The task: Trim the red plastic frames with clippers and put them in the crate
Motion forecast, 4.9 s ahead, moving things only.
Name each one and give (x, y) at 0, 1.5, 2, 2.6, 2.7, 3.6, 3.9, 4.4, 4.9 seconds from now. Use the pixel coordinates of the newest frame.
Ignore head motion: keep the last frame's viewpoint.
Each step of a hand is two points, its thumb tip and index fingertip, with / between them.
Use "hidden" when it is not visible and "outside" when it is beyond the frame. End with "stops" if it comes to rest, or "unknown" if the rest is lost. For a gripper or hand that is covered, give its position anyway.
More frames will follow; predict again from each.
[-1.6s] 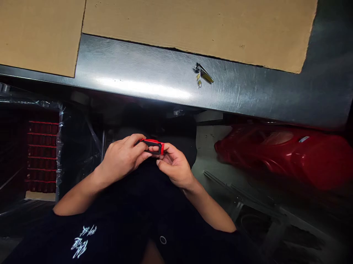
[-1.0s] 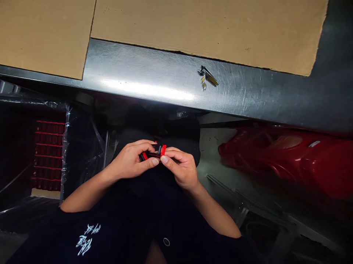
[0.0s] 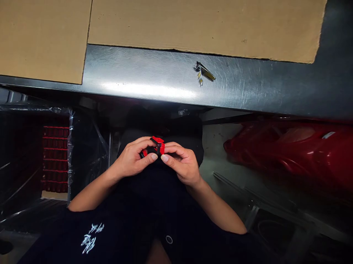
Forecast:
red and black plastic frame: (154, 147) (156, 152) (157, 153) (155, 154) (155, 154) (159, 151) (161, 150) (156, 152) (159, 154)
left hand: (157, 155)/(158, 147) (157, 159)/(160, 154) (158, 162)/(160, 157) (154, 151)/(157, 160) (150, 148)/(156, 162) (154, 152)/(162, 150) (156, 154)/(163, 150) (159, 159)/(160, 148) (157, 152)/(157, 164)
right hand: (161, 156)/(160, 153) (161, 160)/(161, 159) (160, 164)/(160, 162) (157, 164)/(158, 165) (157, 164)/(158, 165) (165, 155)/(165, 155) (169, 148)/(166, 151) (161, 155)/(163, 156) (156, 157)/(160, 159)

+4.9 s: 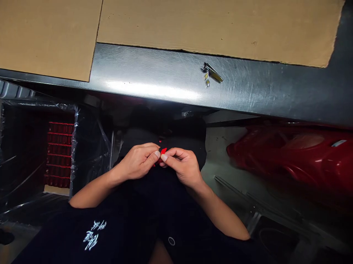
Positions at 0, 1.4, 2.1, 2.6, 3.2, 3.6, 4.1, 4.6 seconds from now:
red and black plastic frame: (162, 153) (163, 152) (158, 147) (157, 151) (158, 157) (159, 156) (162, 160) (159, 159)
left hand: (161, 151)/(160, 163) (156, 154)/(165, 150) (160, 161)/(158, 131) (164, 170)/(161, 132) (165, 173)/(163, 138) (164, 169)/(154, 138) (164, 169)/(157, 149) (166, 182)/(155, 135)
right hand: (160, 156)/(163, 159) (164, 162)/(164, 157) (162, 158)/(163, 158) (160, 163)/(161, 163) (168, 163)/(166, 157) (158, 165)/(162, 155) (167, 163)/(162, 156) (167, 155)/(158, 157)

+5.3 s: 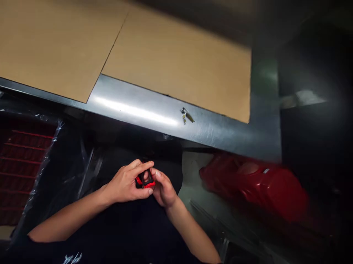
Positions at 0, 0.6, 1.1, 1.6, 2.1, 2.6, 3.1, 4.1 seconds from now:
red and black plastic frame: (146, 179) hidden hidden hidden (146, 173) (148, 186) (145, 183) (144, 186)
white cloth: hidden hidden hidden hidden (174, 181) (168, 198) (161, 189) (163, 189)
left hand: (150, 187)/(154, 163) (148, 190)/(155, 184) unknown

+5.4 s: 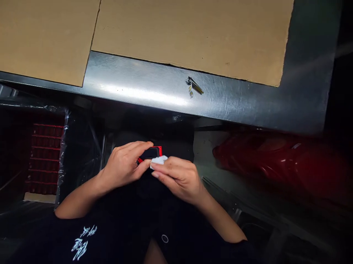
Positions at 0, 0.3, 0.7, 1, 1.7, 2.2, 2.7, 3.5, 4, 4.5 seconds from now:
red and black plastic frame: (151, 153) (152, 155) (149, 151) (152, 158) (147, 149) (135, 131) (143, 137) (158, 149) (158, 152) (158, 154)
white cloth: (159, 161) (169, 160) (168, 160) (168, 153) (161, 106) hidden hidden hidden hidden hidden
left hand: (152, 158)/(154, 146) (153, 159)/(155, 146) (154, 157)/(154, 143) (154, 162)/(157, 150) (145, 153)/(149, 143) (136, 135)/(140, 125) unknown
right hand: (158, 172)/(151, 167) (166, 165)/(163, 150) (165, 168)/(163, 160) (166, 143)/(165, 143) (193, 103)/(195, 99) unknown

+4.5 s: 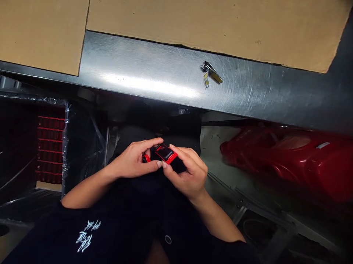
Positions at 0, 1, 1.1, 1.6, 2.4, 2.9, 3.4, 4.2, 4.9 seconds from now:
red and black plastic frame: (161, 153) (158, 159) (159, 160) (163, 160) (155, 160) (157, 161) (151, 158) stops
left hand: (161, 163)/(163, 141) (159, 167)/(161, 136) (159, 166)/(157, 137) (157, 162)/(155, 153) (161, 173)/(151, 132) (157, 169)/(160, 139) (158, 169)/(158, 139) (155, 176)/(149, 139) (157, 175)/(151, 138)
right hand: (165, 160)/(167, 146) (170, 163)/(167, 155) (167, 165)/(166, 153) (165, 165)/(164, 155) (164, 155)/(157, 158) (161, 160)/(161, 156) (167, 151)/(162, 152) (163, 154)/(159, 154) (163, 156)/(159, 155)

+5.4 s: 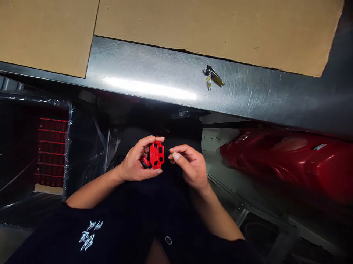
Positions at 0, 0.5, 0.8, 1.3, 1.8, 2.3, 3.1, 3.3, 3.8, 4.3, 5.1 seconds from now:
red and black plastic frame: (155, 155) (153, 160) (150, 159) (138, 150) (161, 162) (162, 161) (162, 159) (163, 159) (161, 158) (159, 157) (167, 152)
metal nail clippers: (212, 76) (212, 76) (214, 77) (218, 110) (179, 167) (175, 169) (176, 167) (176, 166) (176, 165) (175, 169) (211, 147)
left hand: (162, 173)/(156, 137) (163, 174)/(154, 139) (160, 174)/(149, 140) (149, 168)/(138, 129) (163, 173)/(170, 146) (164, 172)/(170, 145) (165, 170)/(170, 141) (166, 171)/(171, 141) (166, 173)/(170, 140) (164, 176)/(169, 139) (177, 173)/(176, 133)
right hand: (173, 152)/(170, 151) (203, 90)/(229, 78) (208, 86)/(224, 80) (217, 116)/(222, 105) (182, 172)/(178, 172) (174, 176)/(173, 175) (174, 174)/(173, 173) (174, 173)/(173, 172) (175, 174)/(172, 173) (175, 178)/(168, 174) (208, 155)/(213, 153)

